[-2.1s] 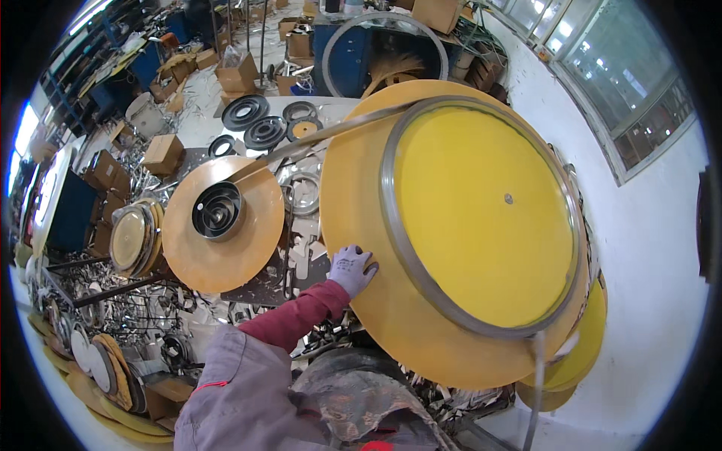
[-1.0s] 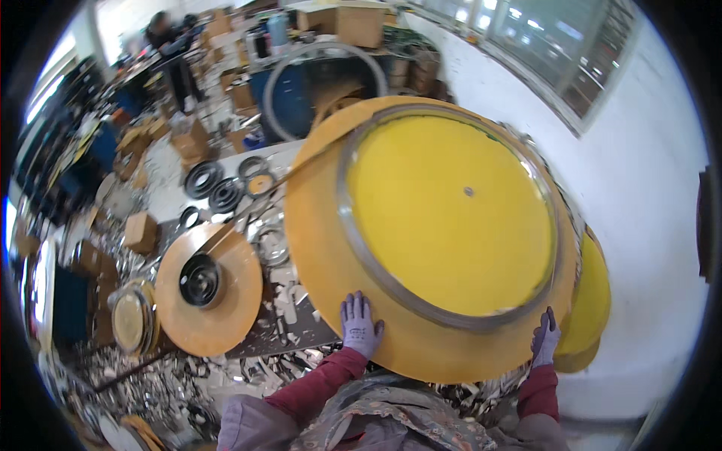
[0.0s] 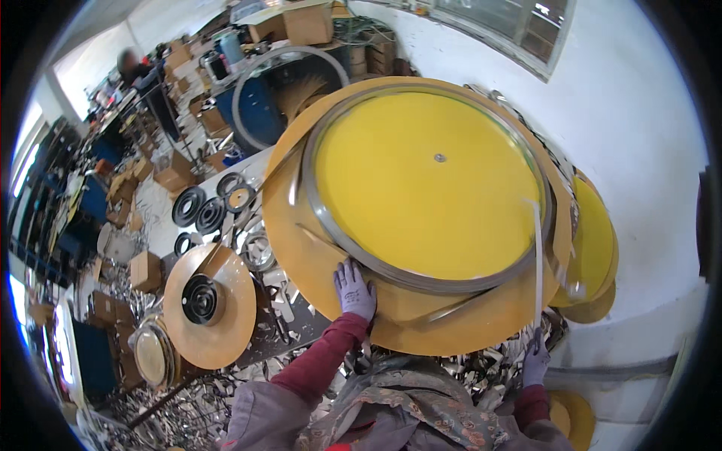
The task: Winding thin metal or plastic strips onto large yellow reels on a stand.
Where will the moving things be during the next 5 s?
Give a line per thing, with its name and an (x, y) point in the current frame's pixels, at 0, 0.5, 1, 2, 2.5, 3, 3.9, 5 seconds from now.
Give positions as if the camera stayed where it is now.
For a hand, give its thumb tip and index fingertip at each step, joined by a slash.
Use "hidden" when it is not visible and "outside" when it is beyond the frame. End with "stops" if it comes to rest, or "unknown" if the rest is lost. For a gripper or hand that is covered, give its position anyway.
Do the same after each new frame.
large yellow reel with metal coil: (422, 197) (423, 204) (402, 208) (410, 198) (410, 198) (411, 205) (416, 201) (417, 199)
long hooked metal rod: (538, 271) (563, 254) (482, 335) (464, 252) (528, 280) (535, 283) (533, 274) (542, 267)
long silvery scrap strip: (434, 313) (323, 264) (315, 261) (310, 230) (356, 362) hidden hidden hidden
left hand: (369, 283)/(353, 264) (325, 290)/(319, 272) (324, 310)/(331, 296) (333, 283)/(330, 273) (345, 379)/(335, 366) (343, 270)/(320, 252) (359, 276)/(335, 256) (393, 293)/(366, 274)
right hand: (533, 345)/(539, 331) (564, 310)/(572, 299) (530, 376)/(534, 359) (515, 341)/(517, 322) (539, 368)/(542, 352) (544, 367)/(548, 355) (545, 356)/(547, 340) (537, 339)/(540, 329)

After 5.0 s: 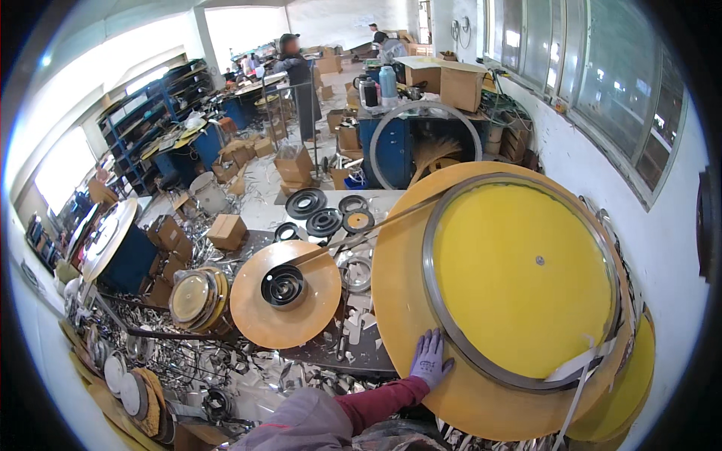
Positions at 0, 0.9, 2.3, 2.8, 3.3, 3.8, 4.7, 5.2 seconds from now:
large yellow reel with metal coil: (510, 288) (519, 291) (516, 289) (521, 293) (518, 295) (514, 297) (513, 306) (521, 307)
long hooked metal rod: (580, 389) (579, 389) (595, 375) (614, 354) hidden hidden (667, 361) (561, 400)
short silvery scrap strip: hidden hidden hidden hidden hidden (565, 366) (565, 366) (524, 397)
left hand: (452, 359)/(440, 334) (442, 358)/(433, 332) (440, 382)/(431, 355) (441, 363)/(433, 339) unknown
right hand: outside/(549, 446) outside/(556, 450) (560, 442)/(570, 434) (585, 404)/(589, 398) (572, 412)/(575, 407) (550, 434)/(564, 426) (610, 433)/(615, 432) outside

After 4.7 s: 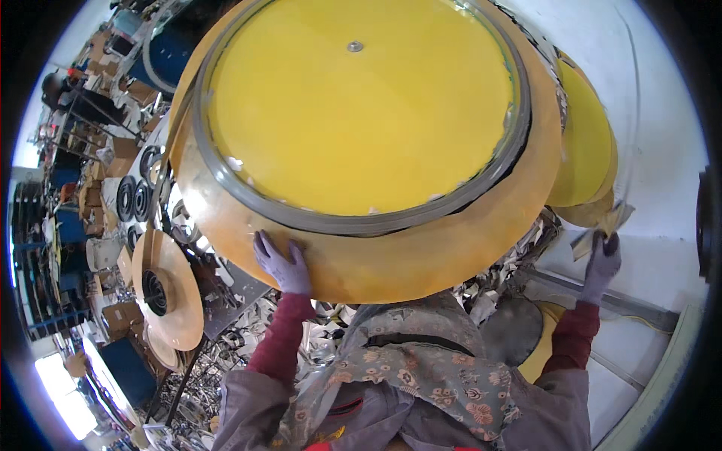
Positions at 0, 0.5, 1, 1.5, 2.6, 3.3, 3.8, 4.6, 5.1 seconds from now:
large yellow reel with metal coil: (361, 118) (365, 117) (361, 128) (361, 128) (355, 134) (352, 124) (345, 104) stops
long hooked metal rod: (635, 135) (501, 196) (508, 173) (503, 165) (482, 117) (433, 135) (352, 152) (533, 120) (527, 115)
short silvery scrap strip: (474, 201) (441, 220) (390, 260) (290, 346) hidden hidden hidden hidden hidden
left hand: (294, 243)/(265, 230) (399, 246)/(407, 235) (350, 302)/(356, 293) (263, 401)/(257, 391) (357, 241)/(351, 210) (317, 243)/(301, 209) (295, 227)/(279, 206) (236, 202)/(227, 176) (313, 230)/(295, 208)
right hand: (593, 234)/(598, 229) (514, 297)/(525, 278) (512, 295)/(520, 276) (512, 290)/(521, 270) (515, 221)/(520, 210) (475, 255)/(481, 244) (401, 270)/(407, 262) (508, 213)/(520, 199) (527, 204)/(534, 191)

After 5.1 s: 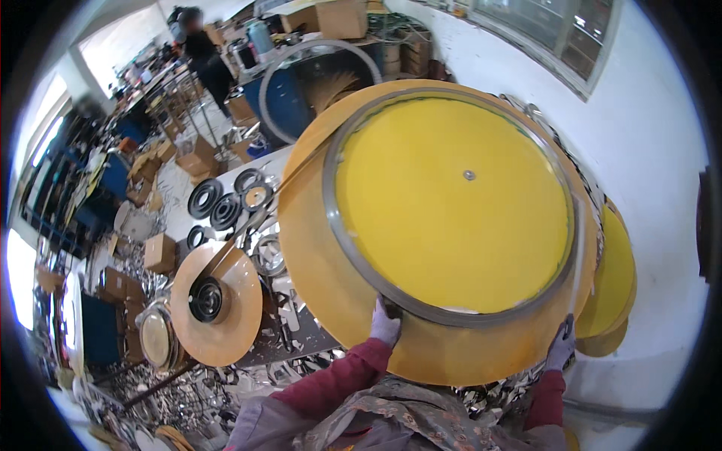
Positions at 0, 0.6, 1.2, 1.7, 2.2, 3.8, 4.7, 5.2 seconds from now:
long hooked metal rod: (580, 257) (580, 255) (583, 248) (578, 251) (471, 240) (532, 316) (593, 261) (584, 279)
left hand: (392, 310)/(384, 286) (368, 272)/(351, 252) (389, 305)/(377, 292) (322, 340)/(321, 329) (333, 368)/(338, 360) (348, 348)/(322, 326) (311, 313)/(293, 294) (226, 317)/(226, 298)
right hand: (563, 328)/(570, 318) (568, 322)/(574, 315) (558, 312)/(570, 309) (555, 313)/(566, 308) (505, 326)/(511, 308) (526, 395)/(535, 381) (588, 337)/(586, 328) (587, 328)/(577, 329)

